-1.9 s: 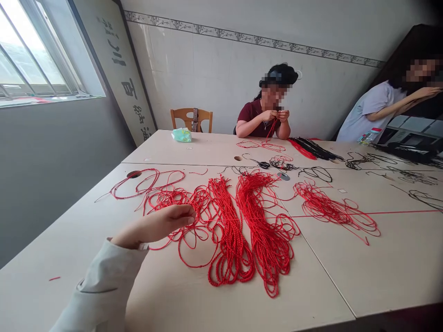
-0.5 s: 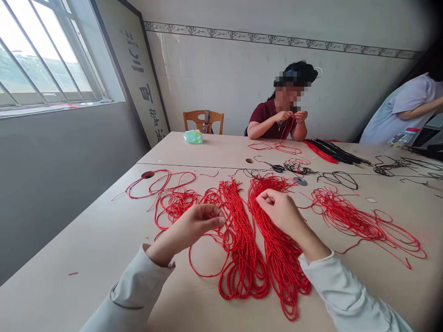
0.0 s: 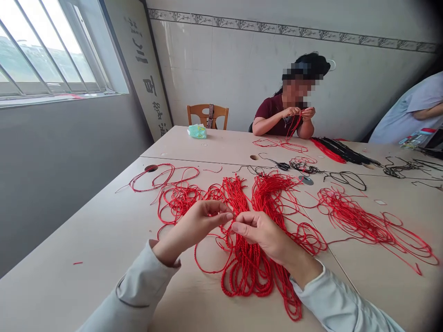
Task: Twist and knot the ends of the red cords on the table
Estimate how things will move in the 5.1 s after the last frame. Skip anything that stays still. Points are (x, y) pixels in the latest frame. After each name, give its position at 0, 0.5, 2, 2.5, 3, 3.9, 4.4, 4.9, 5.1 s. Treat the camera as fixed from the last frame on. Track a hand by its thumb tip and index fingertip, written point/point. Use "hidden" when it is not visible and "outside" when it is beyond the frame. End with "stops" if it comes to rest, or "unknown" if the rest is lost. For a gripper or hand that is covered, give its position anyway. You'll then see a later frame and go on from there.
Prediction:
left hand: (232, 212)/(232, 216) (240, 208)/(245, 219) (242, 211)/(241, 222) (238, 215)/(227, 229) (237, 210)/(231, 224) (222, 195)/(222, 201) (236, 207)/(234, 221) (244, 218)/(229, 228) (245, 218)/(230, 229)
right hand: (234, 224)/(237, 232) (244, 209)/(244, 218) (236, 218)/(239, 230) (240, 222)/(238, 225) (233, 221)/(231, 224) (229, 230)/(227, 230) (245, 211)/(242, 210) (244, 213)/(243, 219) (246, 213)/(245, 220)

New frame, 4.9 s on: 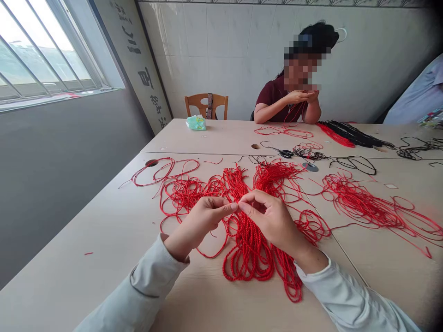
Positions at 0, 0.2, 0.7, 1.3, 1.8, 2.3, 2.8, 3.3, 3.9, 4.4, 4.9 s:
red braided cord: (228, 226) (228, 227) (227, 227) (225, 220) (222, 212) (223, 221) (222, 223) (222, 223) (222, 220) (223, 220) (225, 228)
left hand: (241, 207)/(226, 218) (241, 208)/(228, 219) (242, 208)/(223, 217) (225, 186)/(216, 201) (224, 185)/(218, 197) (239, 203)/(234, 214) (241, 203)/(235, 215) (240, 199)/(232, 212) (239, 193)/(232, 207) (242, 198)/(226, 211) (252, 210)/(232, 221)
right hand: (241, 203)/(240, 209) (243, 203)/(243, 209) (246, 197)/(246, 203) (231, 207)/(231, 213) (240, 203)/(236, 207) (237, 195)/(230, 197) (237, 195)/(235, 202) (239, 196)/(238, 202) (235, 200)/(232, 203) (235, 200)/(233, 203) (241, 195)/(243, 201)

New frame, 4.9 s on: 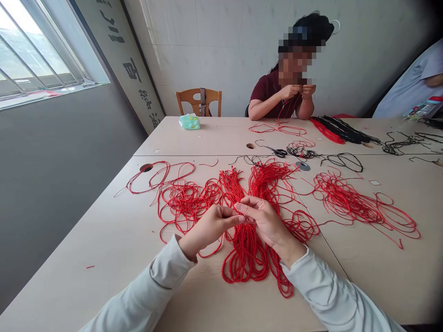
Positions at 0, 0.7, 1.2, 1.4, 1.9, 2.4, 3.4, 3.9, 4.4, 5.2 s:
red braided cord: (224, 237) (224, 226) (224, 227) (223, 225) (222, 225) (223, 225) (220, 234) (218, 232) (218, 233) (217, 229)
left hand: (248, 219)/(230, 229) (235, 203)/(234, 213) (234, 204)/(237, 210) (232, 200)/(233, 209) (229, 199)/(230, 206) (230, 202)/(232, 208) (236, 204)/(234, 214) (234, 201)/(235, 211) (235, 202)/(236, 213) (228, 194)/(231, 197)
right hand: (237, 205)/(239, 209) (238, 204)/(234, 208) (238, 202)/(237, 206) (234, 205)/(233, 209) (231, 210)/(234, 218) (240, 201)/(239, 204) (237, 209)/(231, 206) (245, 199)/(241, 200) (243, 204)/(239, 205) (242, 201)/(241, 198)

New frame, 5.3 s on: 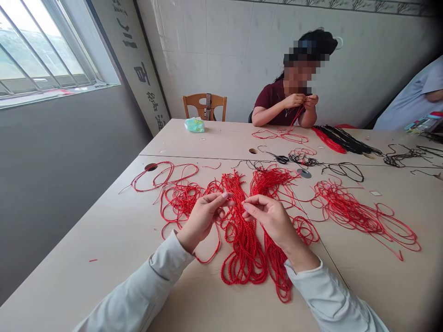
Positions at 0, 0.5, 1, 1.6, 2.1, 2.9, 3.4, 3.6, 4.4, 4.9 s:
left hand: (230, 195)/(233, 200) (239, 204)/(243, 212) (227, 193)/(229, 195) (226, 192)/(228, 192) (223, 190)/(226, 192) (238, 205)/(236, 215) (237, 207)/(234, 217) (236, 203)/(236, 214) (234, 202)/(234, 209) (233, 201)/(233, 207)
right hand: (243, 205)/(242, 205) (241, 204)/(240, 205) (219, 227)/(219, 226) (221, 224)/(220, 227) (230, 216)/(230, 220) (242, 207)/(235, 208) (236, 214)/(232, 215) (240, 208)/(233, 206) (244, 203)/(238, 201) (243, 203)/(238, 204)

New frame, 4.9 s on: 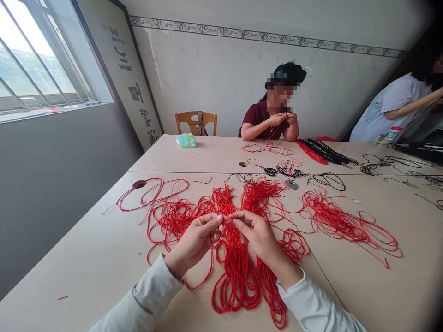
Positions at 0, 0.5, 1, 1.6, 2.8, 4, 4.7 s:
left hand: (223, 217)/(222, 224) (222, 215)/(222, 225) (225, 220)/(223, 231) (232, 226)/(226, 240) (227, 221)/(228, 231) (224, 217)/(225, 224) (226, 220)/(225, 230)
right hand: (233, 219)/(228, 220) (229, 225)/(231, 220) (240, 213)/(235, 210) (240, 217)/(233, 207) (227, 232)/(221, 234) (233, 221)/(229, 220) (230, 227)/(226, 231)

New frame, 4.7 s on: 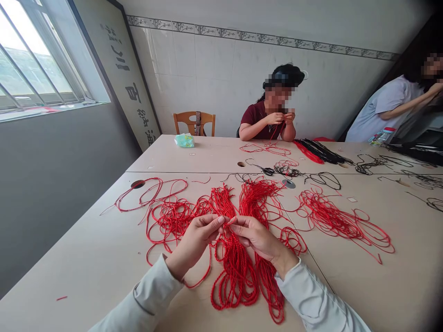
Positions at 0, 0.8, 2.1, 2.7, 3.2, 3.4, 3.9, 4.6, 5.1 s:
left hand: (225, 219)/(224, 229) (227, 221)/(225, 233) (221, 214)/(222, 225) (226, 219)/(223, 231) (231, 224)/(227, 234) (229, 222)/(223, 233) (231, 223)/(229, 236) (221, 215)/(222, 220) (227, 221)/(225, 230)
right hand: (229, 225)/(224, 230) (243, 213)/(239, 212) (236, 212)/(229, 210) (236, 219)/(232, 224) (236, 215)/(232, 218) (235, 215)/(231, 219) (237, 214)/(234, 218) (233, 216)/(229, 220) (229, 217)/(225, 220)

